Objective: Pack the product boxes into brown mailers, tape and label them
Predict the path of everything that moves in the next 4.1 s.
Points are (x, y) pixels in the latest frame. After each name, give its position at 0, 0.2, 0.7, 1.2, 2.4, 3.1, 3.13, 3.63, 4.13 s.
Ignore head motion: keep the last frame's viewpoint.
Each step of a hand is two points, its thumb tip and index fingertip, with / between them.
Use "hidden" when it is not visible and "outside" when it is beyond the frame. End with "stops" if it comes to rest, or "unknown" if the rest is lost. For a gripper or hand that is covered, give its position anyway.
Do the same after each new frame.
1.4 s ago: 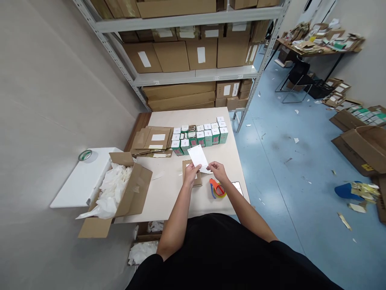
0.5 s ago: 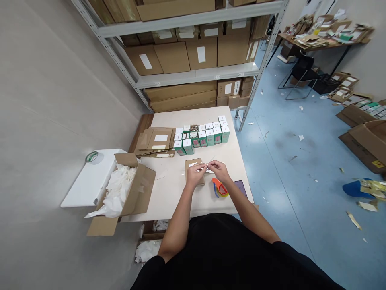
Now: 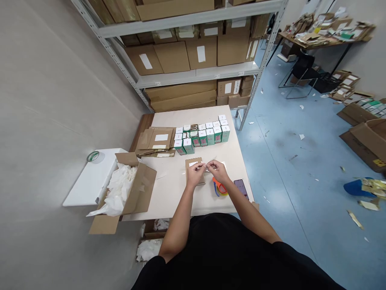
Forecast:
white shipping label: (205, 167) (205, 166) (207, 163) (207, 163) (194, 169) (134, 201) (132, 204) (78, 283) outside
label backing sheet: hidden hidden hidden hidden (200, 169) (164, 189) (160, 194) (108, 256) (126, 253)
left hand: (206, 165)/(206, 165) (206, 166)/(207, 165) (206, 167)/(207, 166) (206, 169)/(207, 167) (192, 168)/(195, 172) (122, 209)/(131, 209) (119, 213)/(129, 212) outside outside
right hand: (207, 165)/(207, 168) (207, 165)/(207, 167) (206, 167)/(207, 167) (206, 167)/(207, 169) (202, 168)/(204, 168) (166, 189)/(172, 189) (161, 193)/(168, 192) (106, 256)/(113, 249) (124, 248)/(126, 245)

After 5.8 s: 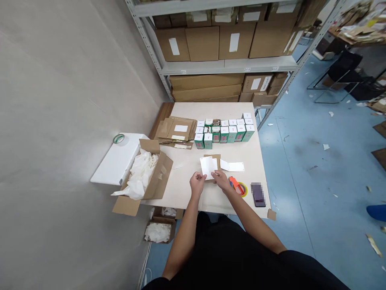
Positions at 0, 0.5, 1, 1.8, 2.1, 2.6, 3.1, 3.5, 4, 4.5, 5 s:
white shipping label: (207, 167) (210, 164) (211, 164) (218, 169) (218, 169) (218, 169) (218, 169) (218, 169) (208, 175) hidden hidden
small taped brown mailer box: (215, 164) (215, 164) (215, 164) (215, 164) (215, 164) (215, 164) (215, 164) (215, 164) (210, 176) (199, 177) (191, 167)
smartphone: (258, 194) (258, 194) (258, 194) (258, 194) (257, 192) (255, 191) (253, 179) (253, 173) (255, 176) stops
left hand: (206, 175)/(202, 178) (209, 171)/(206, 170) (210, 172)/(208, 172) (218, 179)/(217, 169) (218, 183)/(217, 173) (220, 185)/(218, 175) (220, 187)/(219, 176) (220, 187)/(220, 176) (215, 191)/(209, 176) (199, 189)/(197, 180) (189, 184)/(183, 169)
right hand: (210, 174)/(211, 176) (215, 171)/(218, 170) (216, 173)/(218, 173) (245, 179)/(247, 172) (261, 192)/(266, 188) (259, 191)/(265, 189) (251, 184)/(260, 177) (249, 175)/(255, 169) (220, 178)/(220, 174) (203, 185)/(204, 180) (195, 179)/(200, 168)

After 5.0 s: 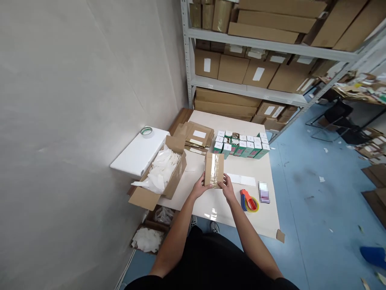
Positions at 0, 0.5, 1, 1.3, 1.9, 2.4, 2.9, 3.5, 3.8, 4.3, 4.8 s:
small taped brown mailer box: (214, 170) (186, 186) outside outside hidden hidden hidden hidden hidden hidden hidden
left hand: (213, 185)/(206, 170) (191, 204)/(176, 193) outside outside unknown
right hand: (219, 181)/(223, 173) (200, 195)/(197, 182) outside/(130, 272) outside outside outside outside/(125, 267) (235, 179)/(236, 169) (239, 178)/(241, 171) (232, 185)/(235, 181) (243, 202)/(246, 200)

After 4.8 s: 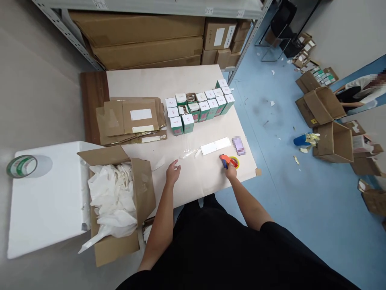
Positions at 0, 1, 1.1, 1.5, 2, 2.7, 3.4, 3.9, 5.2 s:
orange and blue tape dispenser: (229, 162) (237, 158) (239, 162) (226, 170) (185, 180) (53, 214) (48, 212) stops
white paper scrap: (159, 164) hidden hidden hidden hidden hidden hidden (161, 164) (168, 168)
small white paper strip: (198, 152) (198, 152) (198, 152) (198, 152) (198, 152) (198, 152) (198, 152) (196, 156) (172, 164)
left hand: (180, 166)/(178, 160) (236, 153)/(233, 148) (242, 160)/(237, 158) (226, 166)/(226, 168) (147, 281)/(100, 263) outside (133, 194)/(131, 183) (163, 167)/(158, 160) (168, 173)/(168, 167)
right hand: (226, 168)/(227, 164) (241, 167)/(238, 163) (242, 170)/(239, 166) (235, 179)/(230, 174) (192, 193)/(190, 187) (61, 224)/(62, 219) (161, 170)/(156, 162) (200, 159)/(194, 151) (170, 171)/(171, 172)

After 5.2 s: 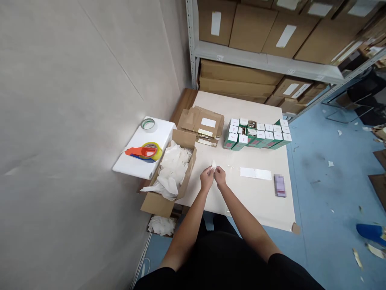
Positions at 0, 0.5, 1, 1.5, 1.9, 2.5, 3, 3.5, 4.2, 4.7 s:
green and white product box: (241, 142) (241, 142) (241, 142) (241, 142) (241, 142) (241, 142) (241, 142) (239, 140) (246, 146) (233, 167)
left hand: (211, 170)/(212, 165) (173, 160)/(172, 154) (187, 167)/(186, 156) (187, 165)/(185, 154) (182, 169)/(181, 153) (238, 163)/(240, 153) (243, 161)/(243, 152) (236, 145)/(239, 138) (243, 148)/(247, 144) (231, 171)/(232, 164)
right hand: (214, 169)/(212, 171) (179, 154)/(180, 149) (186, 161)/(186, 158) (193, 165)/(191, 162) (187, 163)/(186, 159) (248, 167)/(246, 162) (255, 156)/(256, 147) (243, 149)/(246, 141) (249, 150)/(249, 145) (238, 171)/(236, 165)

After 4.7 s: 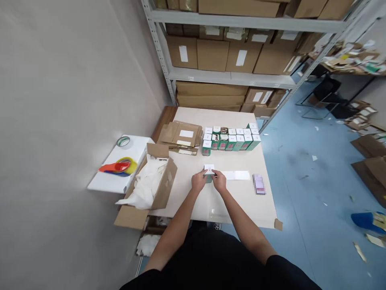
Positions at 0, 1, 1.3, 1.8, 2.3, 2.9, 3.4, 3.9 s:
green and white product box: (209, 172) (204, 185) (203, 184) (204, 183) (203, 184) stops
left hand: (205, 176)/(207, 169) (201, 185)/(201, 180) (199, 185)/(199, 182) (201, 186)/(203, 181) (201, 186)/(203, 182) (201, 186)/(203, 183) (200, 177)/(198, 172) (200, 183)/(202, 177)
right hand: (212, 175)/(210, 170) (205, 193)/(205, 182) (205, 188)/(208, 178) (206, 187)/(209, 184) (207, 193)/(207, 181) (207, 195)/(205, 182) (205, 195)/(204, 183) (204, 190)/(204, 183)

